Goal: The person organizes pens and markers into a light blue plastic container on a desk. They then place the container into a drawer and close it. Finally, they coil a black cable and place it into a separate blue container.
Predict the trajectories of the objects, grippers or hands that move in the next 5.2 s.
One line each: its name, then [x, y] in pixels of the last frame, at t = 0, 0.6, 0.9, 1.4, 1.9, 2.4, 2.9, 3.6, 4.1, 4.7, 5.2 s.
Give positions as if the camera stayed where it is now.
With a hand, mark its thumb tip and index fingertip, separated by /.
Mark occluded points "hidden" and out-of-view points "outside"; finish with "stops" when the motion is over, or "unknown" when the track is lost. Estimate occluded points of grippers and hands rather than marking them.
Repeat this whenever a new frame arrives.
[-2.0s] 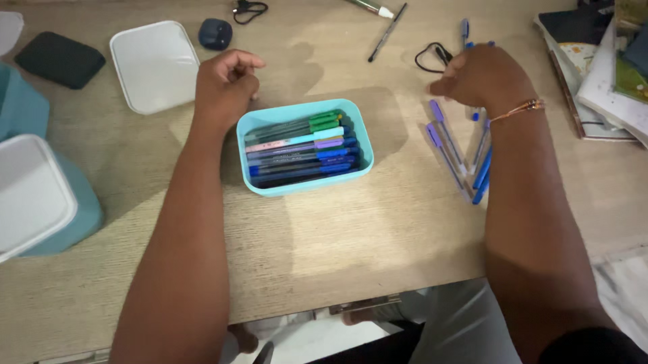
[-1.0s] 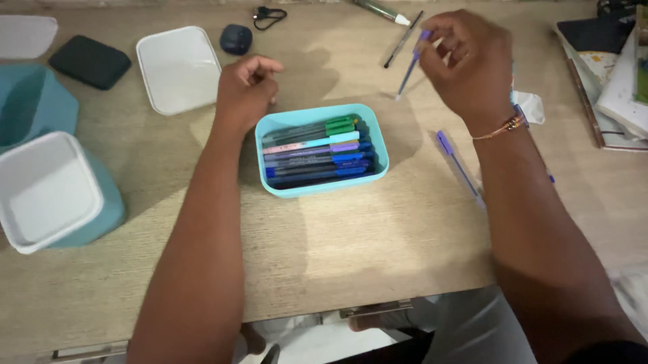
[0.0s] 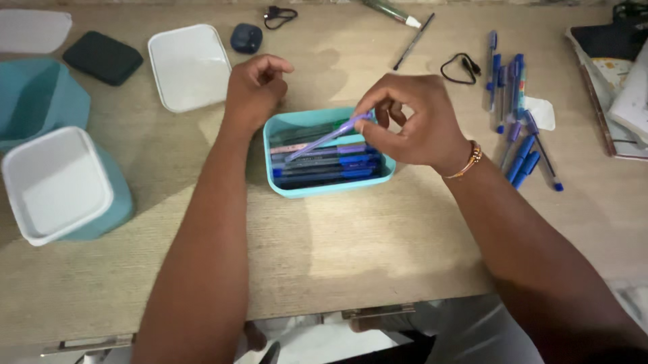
purple-capped pen: [327, 139] [316, 152] [314, 153] [318, 155] stops
clear pen with dark blue cap: [492, 57] [492, 57] [492, 57] [492, 57] [492, 57] [508, 44] [507, 32] [435, 54] [374, 26] [323, 113] [312, 120]
right hand: [357, 121]/[362, 117] [354, 148]/[359, 141] [353, 151]/[357, 146] [359, 140]/[360, 136] [442, 66]/[446, 70] [500, 62]/[506, 62] [514, 40]/[522, 45] [438, 27]/[458, 17] [382, 86]/[386, 73] [365, 111]/[355, 100] [357, 115]/[356, 106]

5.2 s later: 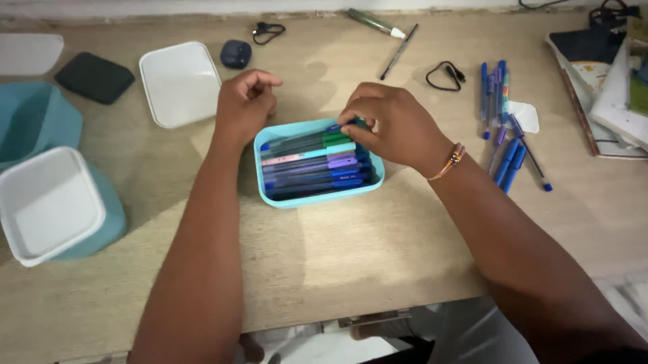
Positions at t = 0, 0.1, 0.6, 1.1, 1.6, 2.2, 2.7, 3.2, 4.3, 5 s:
blue ballpoint pen: [483, 90] [483, 90] [483, 90] [483, 90] [481, 83] [469, 52] [423, 67] [387, 80] [318, 141] [312, 140]
right hand: [346, 132]/[344, 123] [344, 133]/[342, 124] [360, 101]/[365, 100] [399, 105]/[403, 105] [478, 90]/[481, 84] [464, 63]/[484, 15] [415, 82]/[432, 13] [380, 89]/[406, 34] [333, 145]/[332, 133] [338, 136]/[336, 130]

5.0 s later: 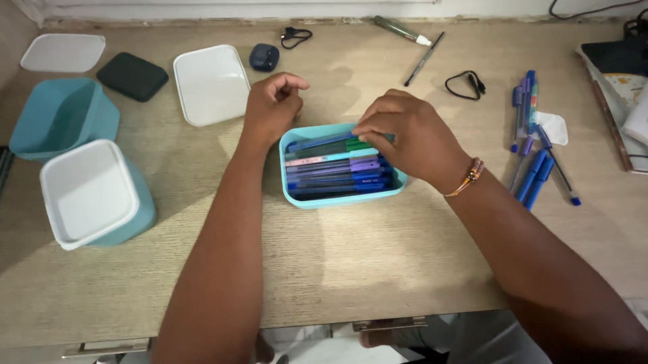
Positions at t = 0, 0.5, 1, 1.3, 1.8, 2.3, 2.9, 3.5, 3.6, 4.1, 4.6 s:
clear pen with blue cap and end: [515, 118] [515, 118] [515, 118] [515, 118] [497, 120] [489, 120] [478, 88] [357, 112] [350, 123] [348, 135] [339, 143]
right hand: [359, 138]/[357, 132] [358, 145]/[350, 139] [356, 143]/[349, 135] [405, 89]/[407, 88] [481, 86]/[486, 91] [501, 104]/[501, 91] [479, 70]/[488, 31] [389, 100]/[384, 86] [380, 110]/[377, 98] [372, 138]/[368, 125] [370, 147]/[363, 135]

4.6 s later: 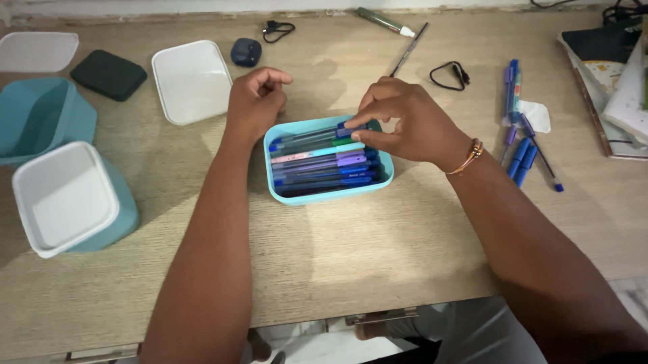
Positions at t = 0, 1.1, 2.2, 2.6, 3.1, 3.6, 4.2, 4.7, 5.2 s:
right hand: [356, 140]/[349, 128] [350, 137]/[348, 126] [351, 140]/[349, 132] [351, 141]/[349, 134] [348, 143]/[346, 135] [349, 142]/[347, 135] [347, 143]/[346, 133] [378, 95]/[376, 80] [405, 96]/[421, 79]

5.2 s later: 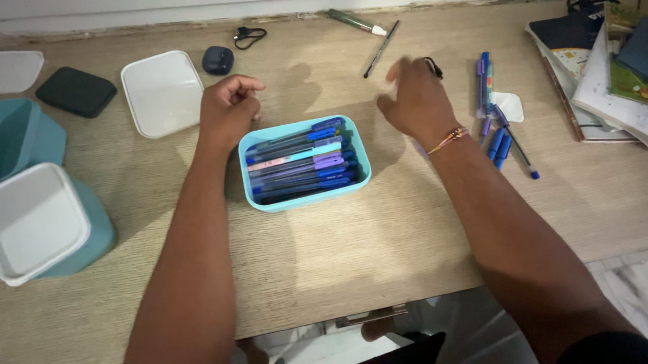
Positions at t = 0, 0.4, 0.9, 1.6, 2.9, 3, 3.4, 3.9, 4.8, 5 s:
purple-capped pen: [481, 88] [481, 88] [481, 80] [482, 71] [437, 83] [435, 88] [431, 85] [425, 82] [345, 69] [334, 74]
right hand: [378, 98]/[392, 81] [386, 101]/[395, 89] [421, 88]/[459, 60] [414, 87]/[450, 64] [452, 64]/[455, 67] [452, 62]/[454, 69] [448, 63]/[449, 67] [443, 88]/[440, 83] [372, 75]/[359, 62] [357, 83]/[354, 72]

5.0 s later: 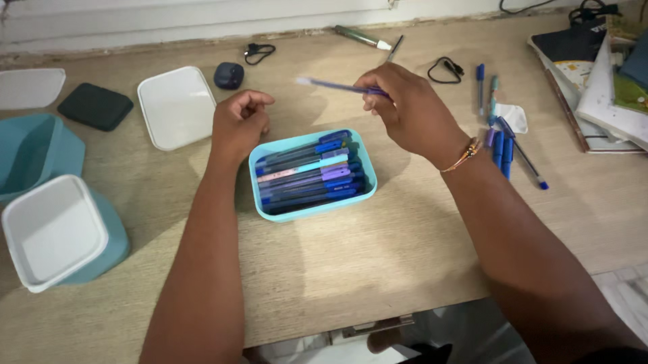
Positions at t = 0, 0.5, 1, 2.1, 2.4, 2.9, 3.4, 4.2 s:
purple-capped pen: [342, 88] [313, 124] [302, 146] stops
clear pen with bright blue cap: [480, 89] [480, 89] [480, 89] [480, 89] [480, 89] [465, 91] [454, 92] [399, 103]
right hand: [364, 97]/[362, 86] [351, 122]/[334, 106] [335, 139]/[329, 129] [336, 142]/[331, 131] [339, 132]/[336, 124] [475, 77]/[477, 74] [474, 79]/[471, 76] [422, 97]/[420, 96]

